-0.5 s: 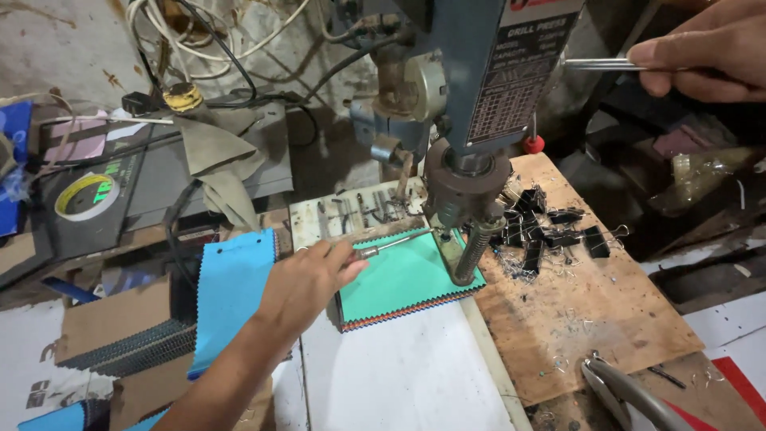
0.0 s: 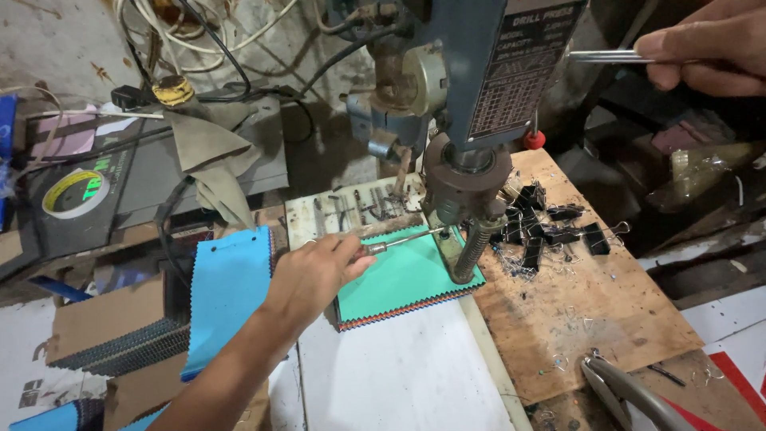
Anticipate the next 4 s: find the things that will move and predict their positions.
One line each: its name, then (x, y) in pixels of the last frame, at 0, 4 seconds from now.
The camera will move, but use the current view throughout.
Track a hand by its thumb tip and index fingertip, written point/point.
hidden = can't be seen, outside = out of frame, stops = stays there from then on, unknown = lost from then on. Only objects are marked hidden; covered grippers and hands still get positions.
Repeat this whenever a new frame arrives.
left hand: (370, 261)/(349, 256) (391, 254)/(362, 248)

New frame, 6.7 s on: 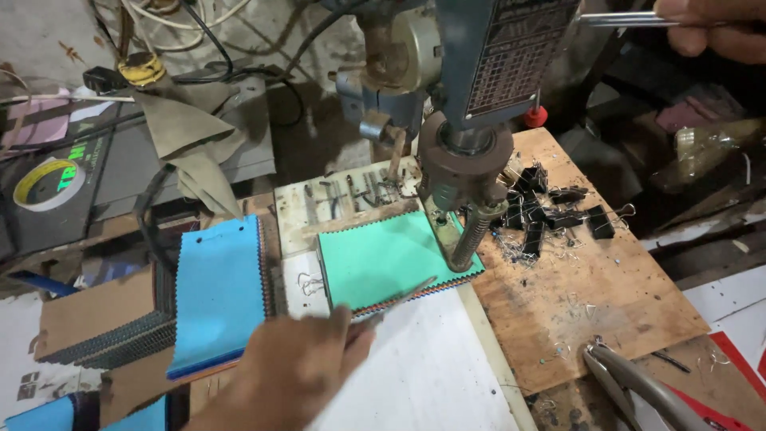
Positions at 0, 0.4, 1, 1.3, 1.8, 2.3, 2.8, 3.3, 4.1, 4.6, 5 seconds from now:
screwdriver with worn reddish handle: (369, 323) (448, 413) stops
chrome drill press feed handle with red knobs: hidden (643, 21) (635, 33) (632, 38) (630, 47) (630, 53) (628, 58) (626, 60) (623, 64) stops
left hand: (372, 335)/(337, 338) (452, 426)/(413, 392) (440, 256)/(428, 225) stops

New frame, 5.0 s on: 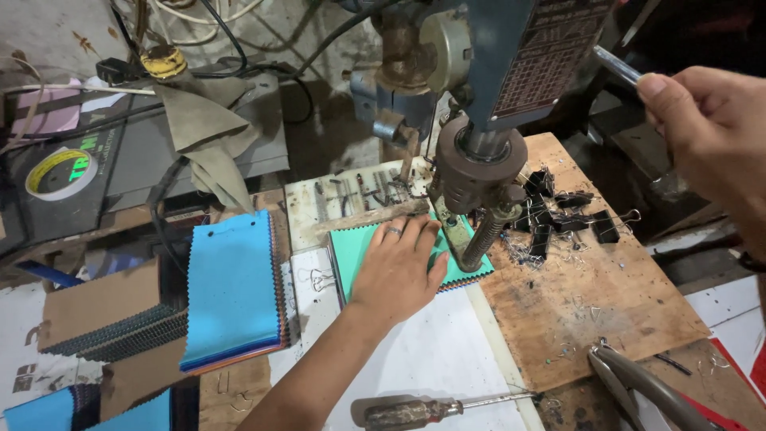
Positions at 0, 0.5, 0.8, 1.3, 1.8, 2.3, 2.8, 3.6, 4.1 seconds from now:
chrome drill press feed handle with red knobs: (630, 74) (624, 81) (622, 83) (621, 88) (620, 90) (618, 91) (616, 91) stops
right hand: (645, 75)/(658, 138) (639, 80)/(649, 146) (629, 89)/(644, 149) (624, 90)/(637, 147) (615, 99)/(625, 141) (614, 100)/(622, 139) (609, 99)/(621, 139) stops

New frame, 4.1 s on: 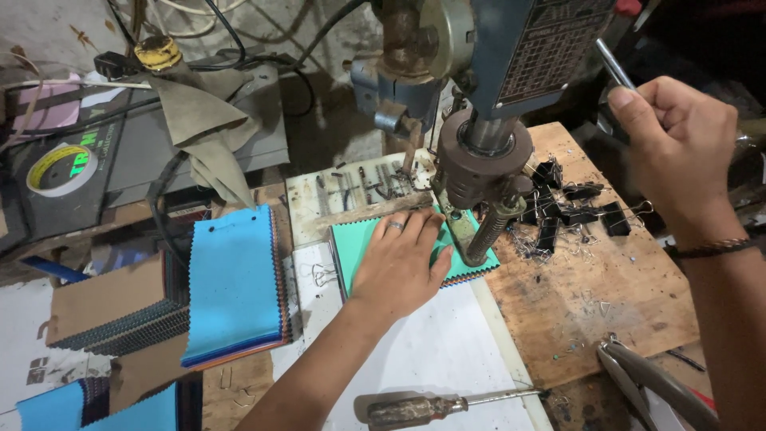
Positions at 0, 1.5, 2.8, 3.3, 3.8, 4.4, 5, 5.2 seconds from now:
chrome drill press feed handle with red knobs: (624, 79) (619, 82) (613, 89) (611, 90) (609, 91) stops
right hand: (617, 88)/(627, 126) (613, 98)/(636, 150) (602, 101)/(630, 146) (601, 103)/(627, 145) (595, 97)/(620, 148) (592, 96)/(613, 144) (589, 92)/(608, 140) (589, 91)/(606, 138)

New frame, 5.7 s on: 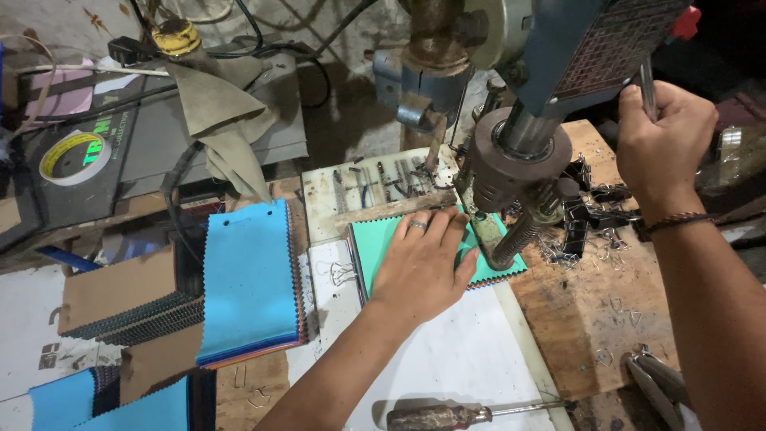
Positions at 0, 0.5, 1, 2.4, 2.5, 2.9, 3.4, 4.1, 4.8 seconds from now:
chrome drill press feed handle with red knobs: (649, 92) (647, 94) (645, 96) (634, 94) (632, 96) (625, 85) (624, 86) (616, 83) (679, 92)
right hand: (633, 85)/(655, 137) (632, 83)/(647, 137) (633, 87)/(645, 134) (624, 88)/(634, 123) (621, 86)/(621, 119) (614, 85)/(621, 122) (615, 89)/(625, 119) (596, 88)/(622, 111) outside

